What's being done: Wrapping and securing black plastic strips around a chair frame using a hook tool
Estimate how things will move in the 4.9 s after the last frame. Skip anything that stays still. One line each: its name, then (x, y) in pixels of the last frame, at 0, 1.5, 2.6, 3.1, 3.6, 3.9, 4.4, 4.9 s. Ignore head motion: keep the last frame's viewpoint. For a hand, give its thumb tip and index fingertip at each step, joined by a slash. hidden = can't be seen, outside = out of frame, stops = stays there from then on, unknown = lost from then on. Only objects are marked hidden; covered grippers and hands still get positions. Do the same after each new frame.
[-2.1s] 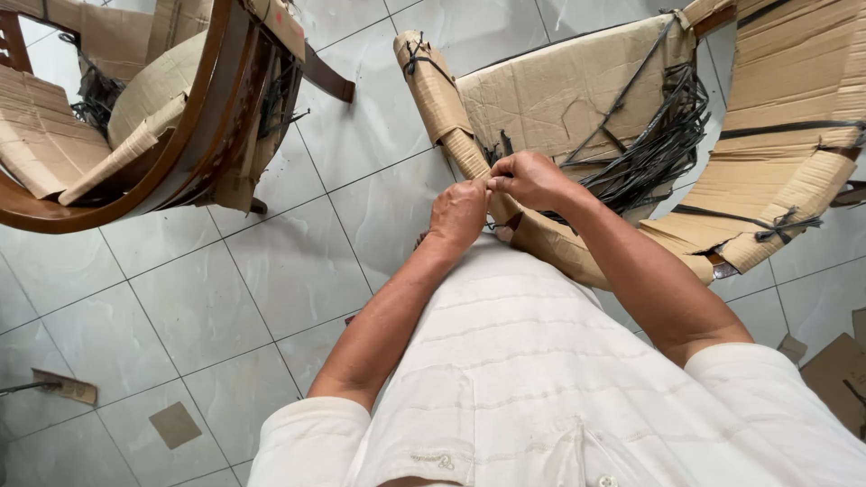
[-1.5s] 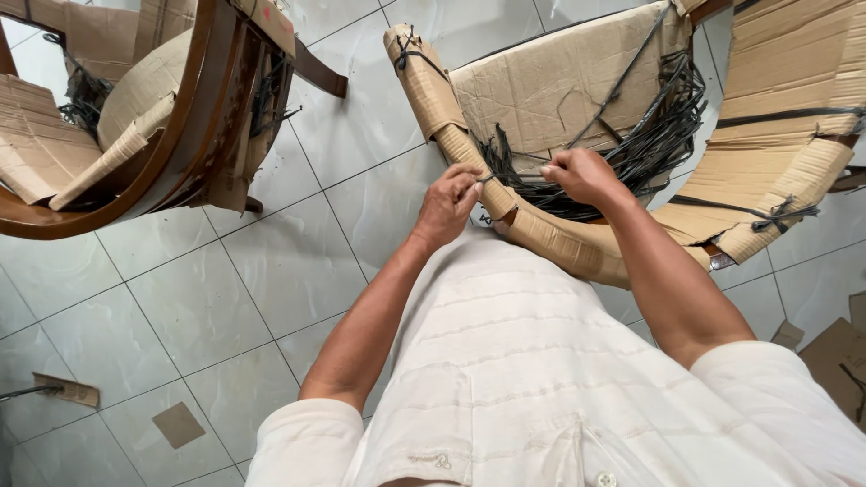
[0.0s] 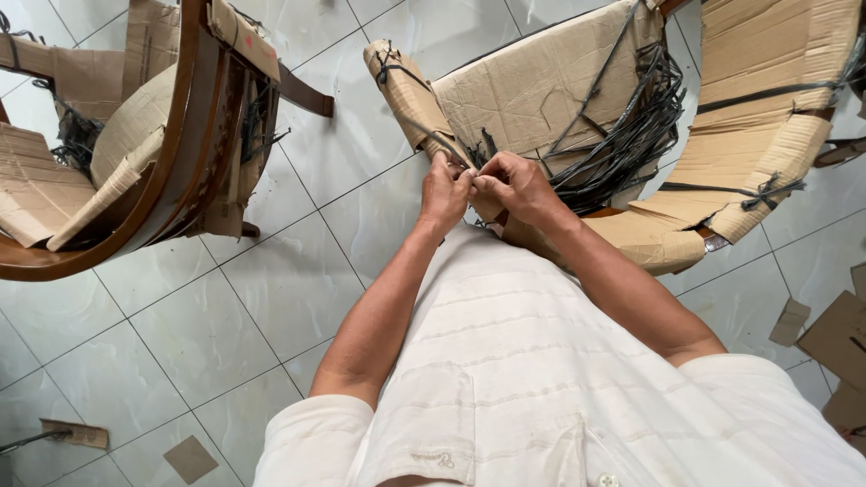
black plastic strip: (464, 165) (472, 180) stops
left hand: (471, 170)/(465, 165) (464, 182)/(470, 170) (466, 200)/(465, 202) (461, 205)/(461, 204) (526, 218)/(515, 202) (551, 183)/(539, 158) (412, 86)/(373, 105) (418, 119)/(382, 113)
right hand: (478, 179)/(480, 175) (477, 181)/(475, 188) (479, 170)/(484, 174) (495, 167)/(487, 156) (507, 179)/(486, 154) (514, 198)/(498, 173) (555, 215)/(546, 194) (545, 211)/(533, 207)

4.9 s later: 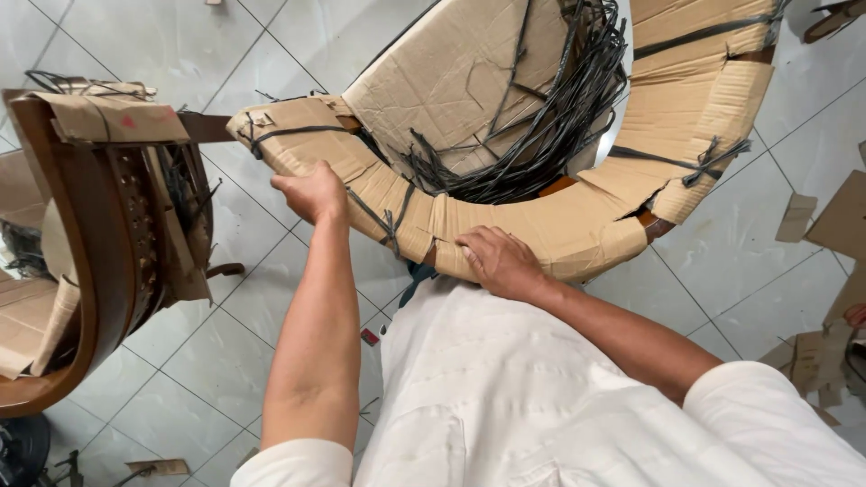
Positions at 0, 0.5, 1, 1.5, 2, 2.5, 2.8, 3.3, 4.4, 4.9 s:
black plastic strip: hidden hidden hidden hidden (540, 153) (541, 128) (494, 129) (422, 231) (432, 254) (428, 264)
left hand: (320, 169)/(282, 175) (318, 171)/(276, 182) (318, 172)/(274, 184) (317, 168)/(276, 181) (323, 175)/(283, 188) (320, 171)/(282, 181) (325, 168)/(284, 178) (352, 192)/(380, 192) (413, 251)/(414, 249) (367, 266)/(386, 301)
right hand: (466, 249)/(457, 242) (514, 163)/(511, 165) (539, 141)/(538, 146) (547, 141)/(553, 135) (542, 138)/(544, 140) (550, 118)/(548, 119) (500, 139)/(486, 141) (455, 241)/(448, 248) (449, 252)/(443, 258) (476, 251)/(477, 255)

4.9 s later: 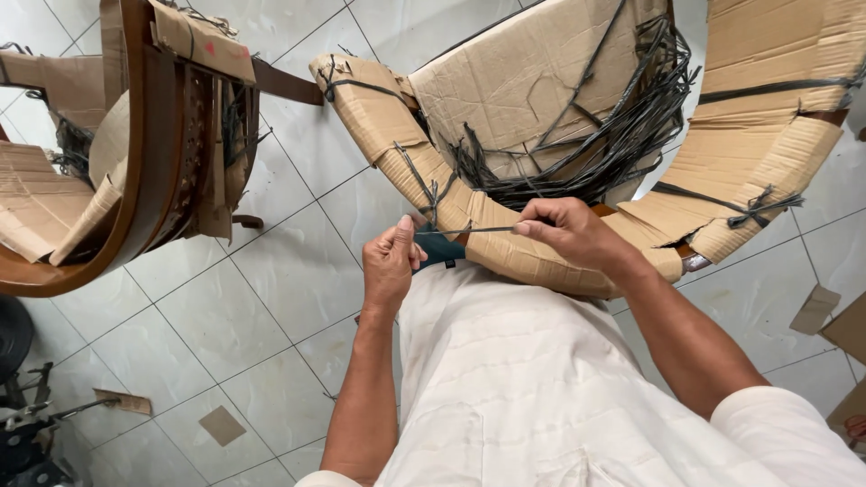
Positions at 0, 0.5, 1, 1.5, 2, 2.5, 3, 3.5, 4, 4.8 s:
black plastic strip: (467, 230) (449, 165) (501, 101) (442, 138) (432, 124) (358, 149) (371, 139) (366, 138) (382, 133) (366, 137)
left hand: (407, 217)/(416, 257) (322, 197)/(338, 217) (330, 207)/(325, 203) (390, 168)/(398, 170) (356, 161)/(366, 162) (357, 150)/(365, 162) (383, 138)/(386, 146) (373, 134)/(377, 157) (373, 131)/(379, 143) (369, 122)/(372, 142)
right hand: (518, 227)/(517, 232) (561, 123)/(557, 128) (520, 111)/(521, 117) (439, 144)/(436, 149) (452, 117)/(459, 131) (413, 131)/(419, 135) (366, 139)/(382, 149) (379, 129)/(378, 128) (388, 121)/(395, 127) (360, 142)/(356, 131)

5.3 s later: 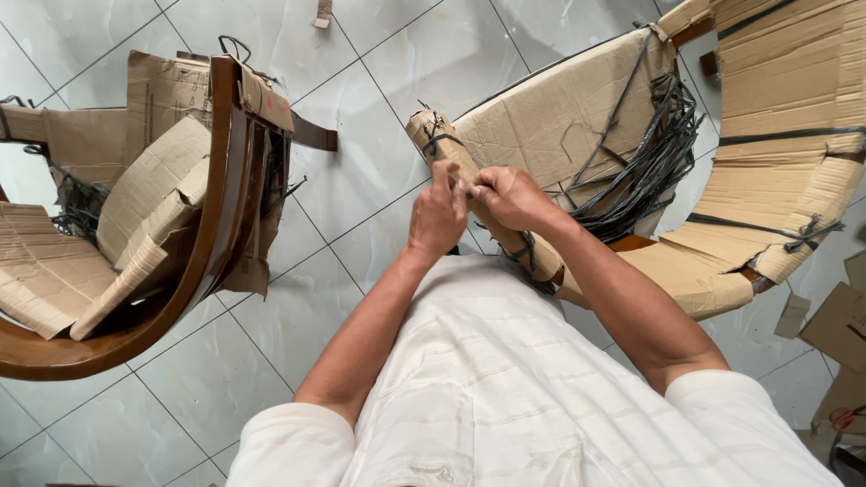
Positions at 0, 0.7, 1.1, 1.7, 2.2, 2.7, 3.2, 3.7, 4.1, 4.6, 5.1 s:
black plastic strip: (468, 191) (471, 197) (472, 195) (475, 195) (480, 187) (478, 183) (471, 183) (464, 172) (470, 176) (473, 184) (472, 189)
left hand: (459, 182)/(459, 168) (473, 204)/(463, 207) (473, 200)/(464, 207) (462, 209)/(455, 217) (482, 196)/(482, 188) (477, 186)/(479, 187) (465, 180)/(466, 178) (462, 185)/(453, 168) (465, 195)/(456, 169) (466, 196)/(469, 179) (471, 196)/(464, 199)
right hand: (475, 194)/(473, 197) (476, 192)/(474, 197) (474, 194)/(473, 201) (494, 173)/(503, 179) (486, 186)/(493, 192) (486, 181)/(479, 180) (477, 183)/(474, 185) (477, 188)/(469, 186) (474, 192)/(473, 191) stops

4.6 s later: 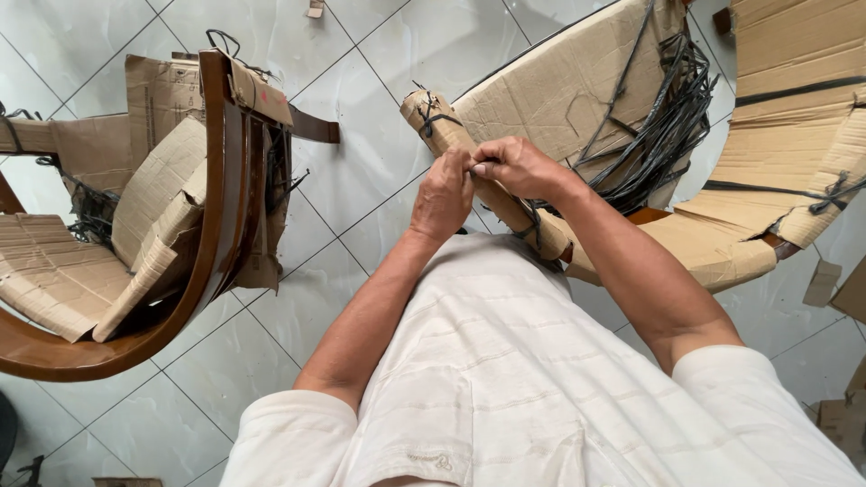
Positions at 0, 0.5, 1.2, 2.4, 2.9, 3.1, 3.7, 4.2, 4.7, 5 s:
black plastic strip: hidden hidden hidden hidden (601, 184) (611, 175) (611, 178) (639, 145) (653, 157) (659, 177)
left hand: (466, 177)/(468, 158) (471, 177)/(464, 180) (463, 192)/(456, 195) (485, 188)/(443, 194) (478, 191)/(436, 200) (480, 189)/(438, 198) (480, 194)/(438, 202) (493, 184)/(451, 191) (535, 181)/(481, 193) (674, 168)/(656, 141)
right hand: (478, 171)/(474, 175) (475, 171)/(474, 174) (488, 152)/(488, 156) (576, 210)/(566, 201) (605, 183)/(606, 179) (611, 180)/(613, 171) (610, 176)/(613, 170) (639, 158)/(631, 147) (650, 191)/(641, 168) (637, 215)/(641, 218)

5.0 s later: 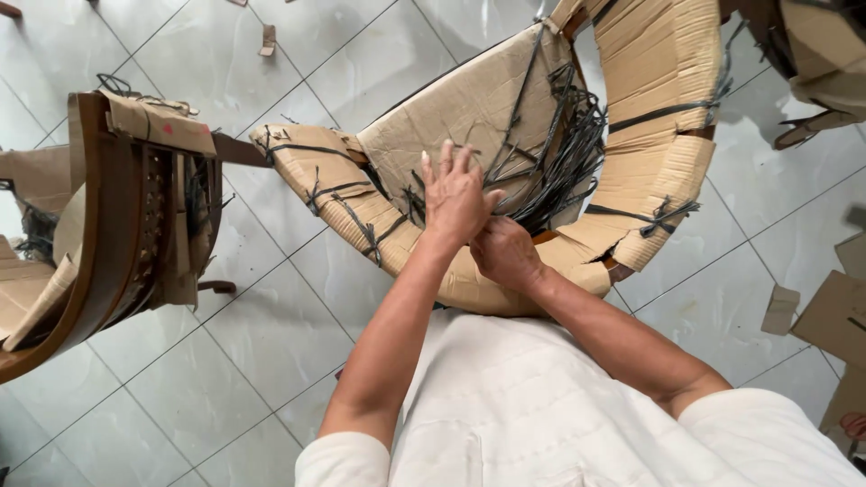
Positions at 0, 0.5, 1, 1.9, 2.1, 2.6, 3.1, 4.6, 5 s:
black plastic strip: (487, 200) (508, 135) (445, 211) (461, 332) (492, 356) (504, 285) (486, 217) (497, 304) (499, 300)
left hand: (500, 192)/(482, 167) (520, 152)/(523, 153) (309, 216)/(325, 207) (303, 396)/(313, 391) (432, 370)/(433, 374) (436, 316)/(444, 328) (456, 311)/(461, 306) (481, 340)/(486, 344) (493, 311)/(497, 307)
right hand: (469, 237)/(475, 240) (507, 190)/(513, 149) (562, 201)/(559, 223) (653, 248)/(656, 233) (510, 354)/(494, 304) (559, 256)/(559, 268) (497, 220)/(499, 221) (512, 280)/(520, 277) (510, 293)/(514, 291)

